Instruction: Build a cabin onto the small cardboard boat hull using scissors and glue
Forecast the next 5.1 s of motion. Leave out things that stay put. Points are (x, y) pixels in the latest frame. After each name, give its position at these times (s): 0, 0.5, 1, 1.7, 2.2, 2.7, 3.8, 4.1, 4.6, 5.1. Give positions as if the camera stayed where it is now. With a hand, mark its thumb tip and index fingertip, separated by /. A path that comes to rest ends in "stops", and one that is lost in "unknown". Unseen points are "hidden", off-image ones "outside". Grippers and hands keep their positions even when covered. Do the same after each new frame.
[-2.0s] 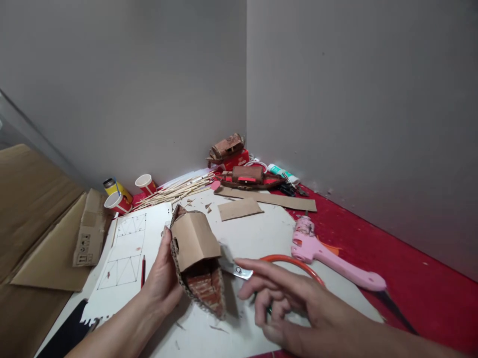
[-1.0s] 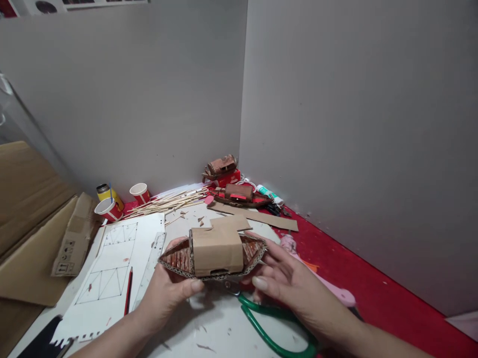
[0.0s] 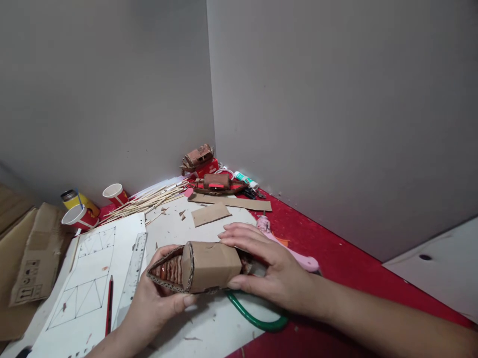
unpainted cardboard boat with cabin: (208, 267) (208, 265) (214, 275) (216, 278) (212, 329) outside outside outside outside outside
left hand: (197, 294)/(183, 251) (196, 291)/(183, 249) (205, 305)/(190, 257) (206, 313)/(196, 258) (176, 319)/(193, 261) (166, 310)/(179, 259) outside outside outside outside
right hand: (227, 286)/(217, 245) (227, 280)/(217, 240) (225, 299)/(211, 250) (224, 303)/(212, 255) (230, 351)/(208, 296) outside/(186, 336) outside/(184, 349) outside/(187, 349) outside/(175, 341) outside/(173, 346)

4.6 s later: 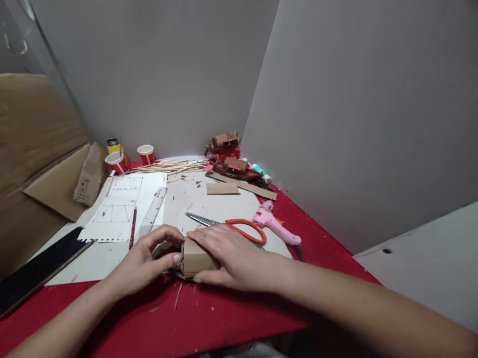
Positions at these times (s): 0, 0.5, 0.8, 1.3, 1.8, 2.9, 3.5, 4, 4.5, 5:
left hand: (182, 253)/(182, 246) (183, 253)/(182, 246) (183, 253)/(182, 248) (175, 258)/(183, 246) (173, 264)/(183, 248) (175, 250)/(183, 252) (176, 251)/(184, 254) (176, 253)/(184, 253) stops
right hand: (196, 284)/(185, 240) (190, 280)/(182, 243) (190, 277)/(183, 244) (191, 276)/(181, 242) (192, 276)/(181, 241) (194, 278)/(180, 241) (194, 277)/(182, 241) stops

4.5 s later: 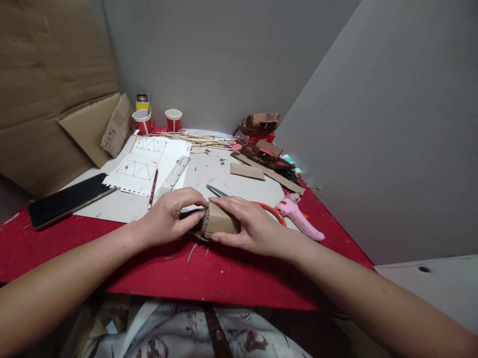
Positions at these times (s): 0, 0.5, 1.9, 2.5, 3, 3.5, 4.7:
unpainted cardboard boat with cabin: (219, 221) (218, 222) (228, 222) (222, 222) (216, 219) (218, 210) (216, 208)
left hand: (201, 211)/(208, 210) (201, 213)/(210, 212) (195, 222)/(198, 213) (200, 237)/(208, 202) (203, 237)/(206, 209) (203, 190)/(208, 180) (216, 181)/(234, 206)
right hand: (211, 237)/(205, 204) (210, 236)/(204, 208) (255, 220)/(250, 212) (227, 235)/(223, 190) (216, 235)/(209, 198) (213, 208)/(225, 170) (256, 178)/(259, 192)

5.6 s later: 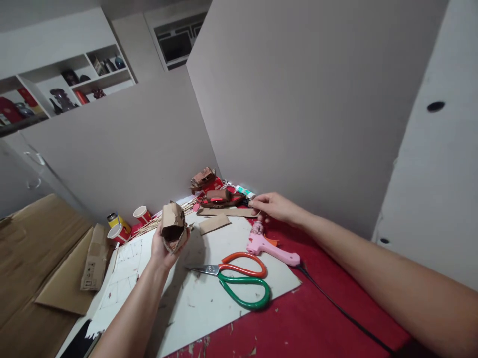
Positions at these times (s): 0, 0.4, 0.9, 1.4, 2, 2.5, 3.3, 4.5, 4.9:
unpainted cardboard boat with cabin: (175, 225) (190, 212) (188, 219) (186, 225) (186, 236) (188, 236) (189, 235) (216, 230) (231, 242)
left hand: (169, 222)/(177, 214) (185, 207)/(194, 202) (182, 209)/(197, 212) (179, 214)/(191, 217) (183, 220)/(181, 227) (187, 224)/(181, 218) (189, 227)/(183, 219) (217, 243)/(209, 221) (237, 250)/(228, 224)
right hand: (243, 204)/(247, 210) (247, 211)/(252, 215) (251, 210)/(250, 216) (251, 208)/(250, 212) (253, 210)/(252, 216) (252, 210)/(252, 217) (251, 211)/(251, 217) (243, 209)/(235, 201) (247, 222)/(237, 219)

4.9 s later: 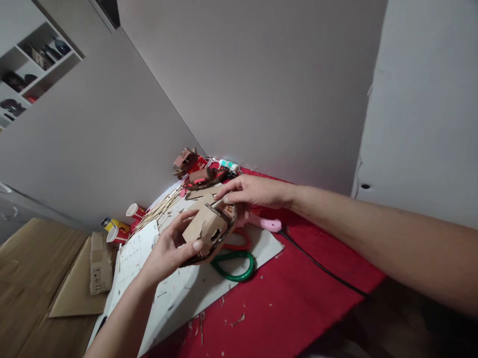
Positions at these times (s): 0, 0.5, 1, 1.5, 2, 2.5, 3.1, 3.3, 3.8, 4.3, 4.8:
unpainted cardboard boat with cabin: (208, 229) (209, 235) (202, 265) (175, 261) (177, 275) stops
scissors with orange and green handles: (214, 260) (214, 260) (214, 260) (214, 260) (214, 260) (214, 260) (214, 260) (214, 260) (208, 257) (209, 258) (215, 242)
short rectangular cardboard piece: (200, 203) (200, 203) (200, 203) (200, 203) (200, 203) (200, 203) (207, 207) (203, 206) (137, 229) (98, 297) (117, 305)
left hand: (204, 241)/(202, 212) (186, 255)/(183, 223) (188, 262)/(194, 238) (161, 272)/(162, 241) (173, 287)/(161, 251) (166, 277)/(149, 253) (200, 211)/(198, 206) (201, 210)/(199, 206) (143, 233)/(151, 227) (110, 298)/(118, 284) (125, 307)/(134, 292)
right hand: (221, 204)/(212, 203) (223, 207)/(213, 210) (212, 226)/(203, 227) (219, 218)/(215, 218) (222, 222)/(219, 218) (219, 208)/(224, 207) (226, 204)/(233, 210) (227, 204)/(233, 209) (232, 263)/(234, 261) (236, 263)/(234, 262) (223, 270)/(228, 266)

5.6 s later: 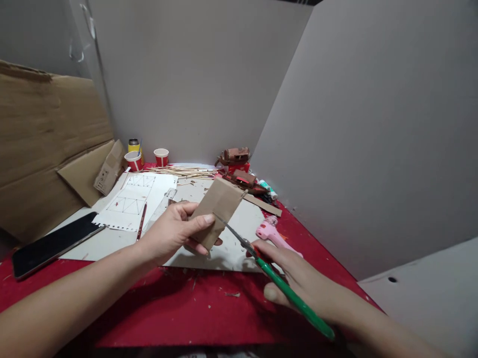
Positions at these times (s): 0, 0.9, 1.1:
scissors with orange and green handles: (249, 248) (260, 252) (261, 252)
short rectangular cardboard piece: (216, 212) (232, 215) (235, 215)
left hand: (223, 219)/(220, 220) (240, 221)/(233, 228) (241, 220)/(235, 228)
right hand: (252, 288)/(249, 266) (259, 277)/(266, 279) (261, 274)/(272, 282)

